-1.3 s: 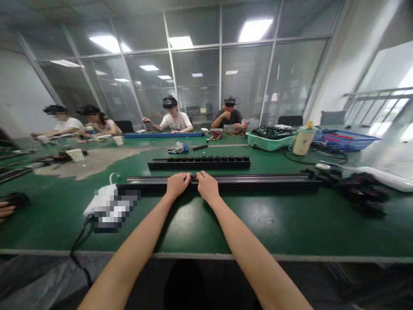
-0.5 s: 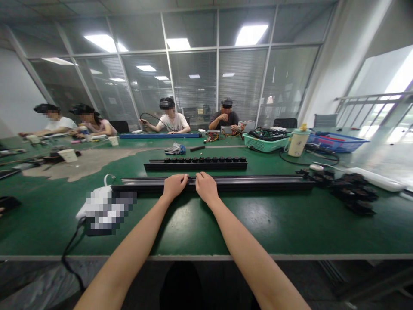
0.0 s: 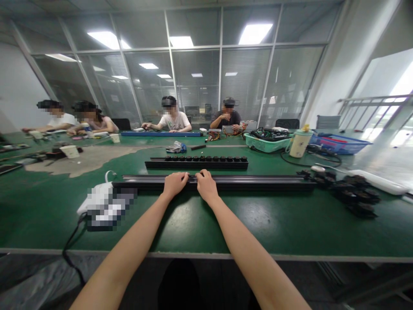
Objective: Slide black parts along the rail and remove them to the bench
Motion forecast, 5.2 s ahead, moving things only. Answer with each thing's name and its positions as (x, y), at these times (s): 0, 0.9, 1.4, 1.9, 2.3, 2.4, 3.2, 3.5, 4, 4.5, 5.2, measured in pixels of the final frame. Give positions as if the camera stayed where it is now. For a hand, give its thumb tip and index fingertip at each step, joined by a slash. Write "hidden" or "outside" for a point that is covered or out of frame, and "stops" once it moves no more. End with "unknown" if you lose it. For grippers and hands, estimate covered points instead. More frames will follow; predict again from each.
small black plastic part: (195, 176) (199, 177) (198, 177) (200, 177) (201, 177) (201, 177) (203, 176) (203, 176) (204, 176) (206, 176) (208, 177)
right hand: (199, 179)/(195, 178) (203, 181)/(199, 178) (202, 178)/(200, 177) (205, 179)/(201, 177) (206, 179)/(202, 177) (206, 179)/(202, 177) (207, 179)/(205, 176) (208, 179)/(205, 176) (208, 178)/(206, 176) (210, 178)/(208, 177) (212, 178)/(210, 176)

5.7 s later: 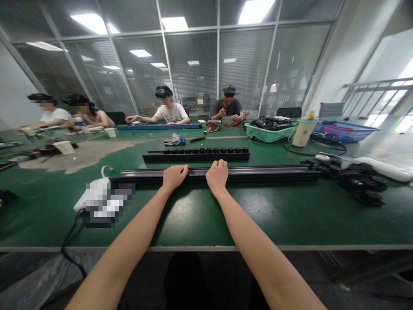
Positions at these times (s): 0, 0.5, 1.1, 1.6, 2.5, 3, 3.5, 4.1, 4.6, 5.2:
small black plastic part: (210, 169) (215, 167) (219, 167) stops
left hand: (186, 167)/(187, 168) (187, 167)/(187, 170) (187, 167)/(187, 169) (187, 167)/(186, 170) (192, 168)/(189, 171) (193, 168)/(188, 170) stops
right hand: (215, 169)/(212, 166) (215, 168)/(214, 168) (216, 170)/(213, 169) (219, 171)/(214, 169) stops

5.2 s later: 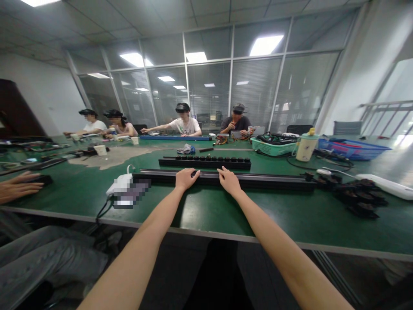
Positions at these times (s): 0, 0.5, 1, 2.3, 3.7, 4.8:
right hand: (220, 175)/(217, 170) (221, 175)/(217, 170) (221, 174)/(217, 169) (224, 175)/(219, 170) (226, 175)/(222, 170) (229, 174)/(225, 172)

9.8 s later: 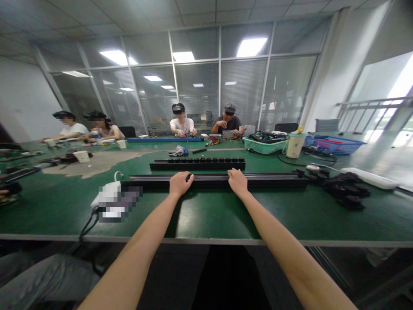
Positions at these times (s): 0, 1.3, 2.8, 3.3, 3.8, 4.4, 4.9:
small black plastic part: (228, 174) (230, 174) (234, 173) (237, 172) (237, 173) (237, 174) (240, 174)
right hand: (230, 173)/(226, 174) (232, 173)/(227, 174) (237, 175)/(232, 174) (236, 174)/(234, 174) (236, 173)/(232, 172) (238, 174)/(232, 172) (242, 175)/(237, 172)

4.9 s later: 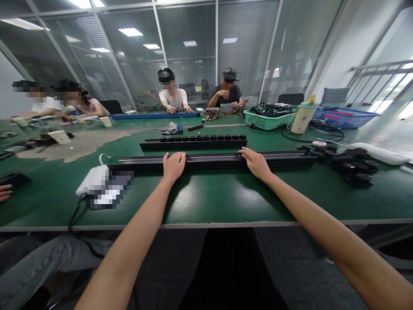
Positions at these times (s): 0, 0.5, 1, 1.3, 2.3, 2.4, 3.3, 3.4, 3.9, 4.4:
small black plastic part: (242, 154) (243, 154) (244, 154) (244, 153) (247, 154) (248, 153) (252, 153) (253, 152) stops
right hand: (244, 155)/(238, 152) (245, 155)/(238, 152) (246, 155)/(239, 152) (247, 155)/(240, 152) (246, 155)/(242, 152) (248, 154)/(243, 152) (250, 153)/(246, 150) (250, 153)/(248, 149) (250, 152)/(252, 154) (251, 152)/(254, 154)

